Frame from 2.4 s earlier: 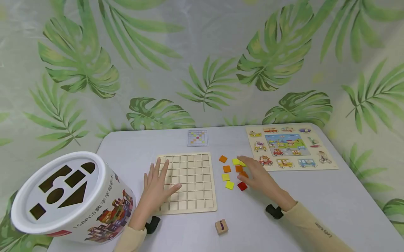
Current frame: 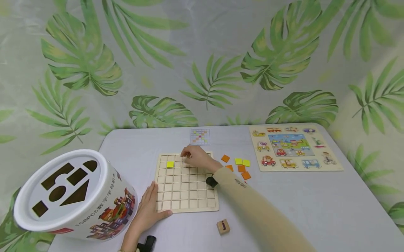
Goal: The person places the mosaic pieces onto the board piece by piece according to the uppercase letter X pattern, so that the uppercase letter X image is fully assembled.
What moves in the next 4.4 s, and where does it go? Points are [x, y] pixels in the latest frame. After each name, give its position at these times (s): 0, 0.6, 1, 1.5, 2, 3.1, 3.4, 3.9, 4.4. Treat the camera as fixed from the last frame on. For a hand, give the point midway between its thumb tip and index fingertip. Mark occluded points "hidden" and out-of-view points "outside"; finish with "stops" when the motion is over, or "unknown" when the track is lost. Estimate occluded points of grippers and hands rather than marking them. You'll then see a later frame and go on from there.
orange square tile: [225, 158] [225, 159] [223, 157] [203, 163] stops
yellow square tile: [239, 161] [239, 161] [239, 161] [239, 161] [239, 161] [230, 158] [203, 161] [177, 170] [177, 171]
right hand: [187, 158] [228, 158] [224, 158] [204, 162] [207, 160] [232, 158] [206, 161] [181, 169] [183, 167]

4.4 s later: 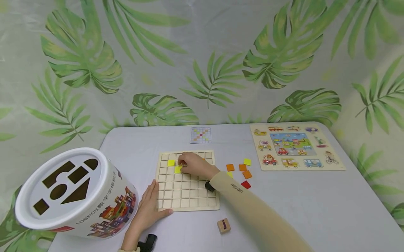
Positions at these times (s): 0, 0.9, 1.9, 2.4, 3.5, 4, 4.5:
orange square tile: [230, 167] [229, 166] [194, 169] stops
red square tile: [246, 185] [246, 185] [246, 185] [246, 185] [210, 177] [186, 176] [185, 177]
right hand: [184, 166] [231, 166] [197, 168] [235, 169] [212, 177] [189, 176] [193, 173]

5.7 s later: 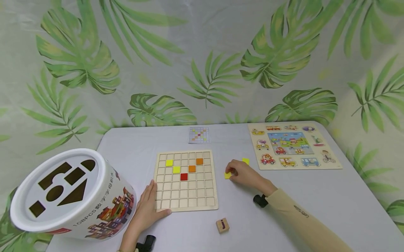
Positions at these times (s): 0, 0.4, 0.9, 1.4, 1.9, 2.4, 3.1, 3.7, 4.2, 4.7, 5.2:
orange square tile: [245, 174] [245, 174] [245, 174] [217, 175] [178, 183] [175, 185] stops
yellow square tile: [228, 176] [228, 175] [228, 175] [228, 175] [228, 175] [228, 175] [228, 174] [207, 177] [192, 184] stops
right hand: [230, 175] [244, 172] [249, 175] [220, 175] [182, 183] [179, 185] [227, 174] [210, 177] [195, 184] [218, 173] [243, 168]

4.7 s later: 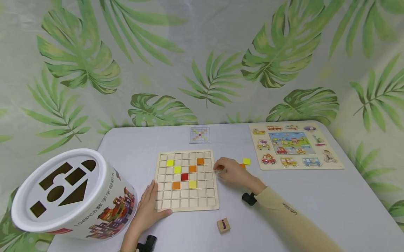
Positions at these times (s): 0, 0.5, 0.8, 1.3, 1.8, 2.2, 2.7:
orange square tile: [242, 166] [242, 168] [236, 170] [202, 177] [170, 193] [167, 195] [167, 195]
right hand: [219, 173] [244, 168] [238, 171] [205, 177] [176, 193] [171, 193] unknown

